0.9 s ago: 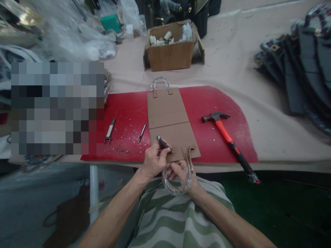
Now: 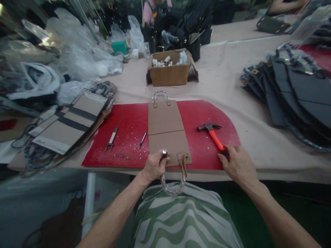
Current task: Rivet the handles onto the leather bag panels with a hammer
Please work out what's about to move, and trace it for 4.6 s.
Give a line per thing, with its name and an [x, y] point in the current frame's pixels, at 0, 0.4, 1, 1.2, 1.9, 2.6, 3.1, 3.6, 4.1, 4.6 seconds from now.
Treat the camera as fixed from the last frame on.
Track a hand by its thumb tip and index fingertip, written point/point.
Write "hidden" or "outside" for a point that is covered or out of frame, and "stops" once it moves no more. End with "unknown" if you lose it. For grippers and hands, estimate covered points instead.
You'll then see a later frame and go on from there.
claw hammer with orange and black handle: [220, 145] [223, 153] [206, 159] [211, 152] [225, 148] stops
dark flat slot punch: [165, 154] [164, 155] [163, 155] [164, 154] [166, 153] [163, 152] [160, 149] [162, 152] [165, 152] [168, 154]
right hand: [221, 153]/[224, 150] [217, 142]/[221, 151] [205, 163]/[210, 170] [205, 156]/[213, 163] [188, 162]/[185, 157] [181, 170]/[184, 175] [180, 172]/[183, 176] [182, 171]/[182, 181] [178, 172]/[181, 181] [178, 169]/[178, 176]

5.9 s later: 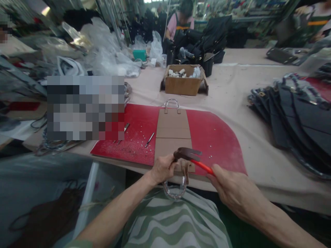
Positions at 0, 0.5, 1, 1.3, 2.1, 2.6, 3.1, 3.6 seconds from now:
claw hammer with orange and black handle: [213, 172] [215, 161] [216, 153] [216, 153] [216, 153] [216, 153] [222, 156] [221, 162]
dark flat slot punch: [175, 160] [175, 157] [172, 158] [159, 142] [138, 127] [138, 133] stops
thin silver round punch: [149, 140] [149, 140] [149, 140] [149, 140] [149, 140] [153, 137] [169, 150] [171, 153]
left hand: [175, 163]/[177, 160] [178, 161]/[179, 154] [176, 162]/[178, 158] [163, 145]/[163, 143] [144, 134]/[142, 134] [158, 139]/[154, 140] [172, 152]/[170, 152] [173, 156]/[174, 157]

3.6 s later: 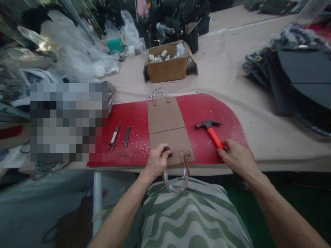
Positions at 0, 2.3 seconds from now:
claw hammer with orange and black handle: [221, 147] [246, 147]
thin silver round punch: [167, 148] [144, 133]
left hand: [169, 151]/[171, 151] [150, 132]/[148, 132]
right hand: [220, 148]/[221, 147] [183, 172]/[184, 176]

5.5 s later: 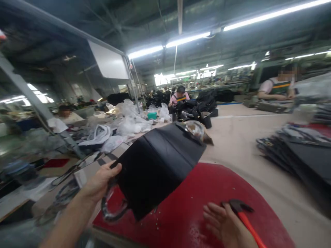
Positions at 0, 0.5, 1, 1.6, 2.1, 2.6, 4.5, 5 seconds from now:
black leather bag panel with handles: [158, 162] [168, 219] [188, 167] [193, 191] [193, 192] [192, 197] stops
claw hammer with orange and black handle: [253, 233] [253, 233] [253, 233] [253, 233] [253, 233] [253, 233] [253, 233] [255, 245]
silver two-prong punch: [130, 190] [130, 190] [130, 190] [130, 190] [130, 187] [137, 188] [168, 216] [171, 217]
left hand: [125, 165]/[128, 161] [120, 195]/[116, 198] [174, 136]/[176, 131] [142, 195]/[140, 198] [130, 191]/[123, 196] [144, 192]/[141, 194] [177, 225]/[178, 221] [179, 227]/[180, 223]

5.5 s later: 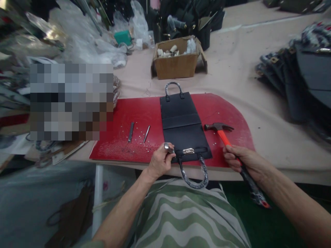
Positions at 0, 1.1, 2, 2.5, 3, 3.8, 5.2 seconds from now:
claw hammer with orange and black handle: [233, 154] [253, 150] [240, 154] [240, 154] [240, 154] [240, 154] [235, 162]
silver two-prong punch: [169, 149] [174, 148] [170, 153] [165, 137] [185, 135] [189, 137] [195, 136]
left hand: [172, 154]/[174, 150] [174, 155]/[177, 152] [173, 156]/[176, 154] [170, 144]/[171, 140] [191, 142]/[191, 138] [193, 144]/[194, 140] [197, 142]/[197, 138]
right hand: [225, 148]/[225, 151] [225, 161]/[230, 169] [207, 157]/[209, 150] [203, 157]/[206, 148] [199, 155]/[203, 148] [200, 155]/[203, 148] [234, 160]/[237, 161]

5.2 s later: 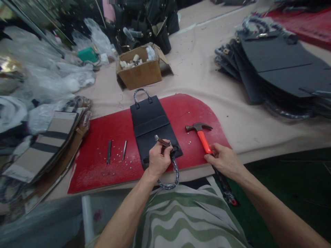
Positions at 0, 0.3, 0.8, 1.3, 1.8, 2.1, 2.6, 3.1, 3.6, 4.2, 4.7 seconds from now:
claw hammer with orange and black handle: [210, 155] [211, 157] [228, 134] [214, 149] [204, 135] [208, 140] stops
dark flat slot punch: [109, 152] [109, 152] [109, 152] [109, 152] [109, 152] [109, 152] [109, 152] [109, 152] [109, 152] [107, 145] [109, 146]
silver two-prong punch: [163, 143] [166, 145] [169, 143] [170, 145] [174, 139] [156, 141] [93, 156] [92, 163] [92, 163] hidden hidden
left hand: [170, 147]/[170, 142] [172, 148]/[172, 143] [173, 149]/[175, 144] [173, 149]/[175, 146] [175, 148]/[176, 148] [165, 144]/[167, 141] [98, 161]/[96, 165] [151, 160]/[152, 159] [144, 167]/[152, 162] [108, 148]/[107, 147] [111, 144]/[110, 146]
right hand: [207, 154]/[211, 155] [203, 155]/[206, 152] [215, 140]/[217, 150] [210, 154]/[224, 160] [199, 138]/[198, 133] [177, 154]/[173, 146] [174, 152]/[170, 149] [172, 152]/[170, 153] [175, 153]/[174, 157] [170, 154]/[167, 151] [170, 153]/[168, 152]

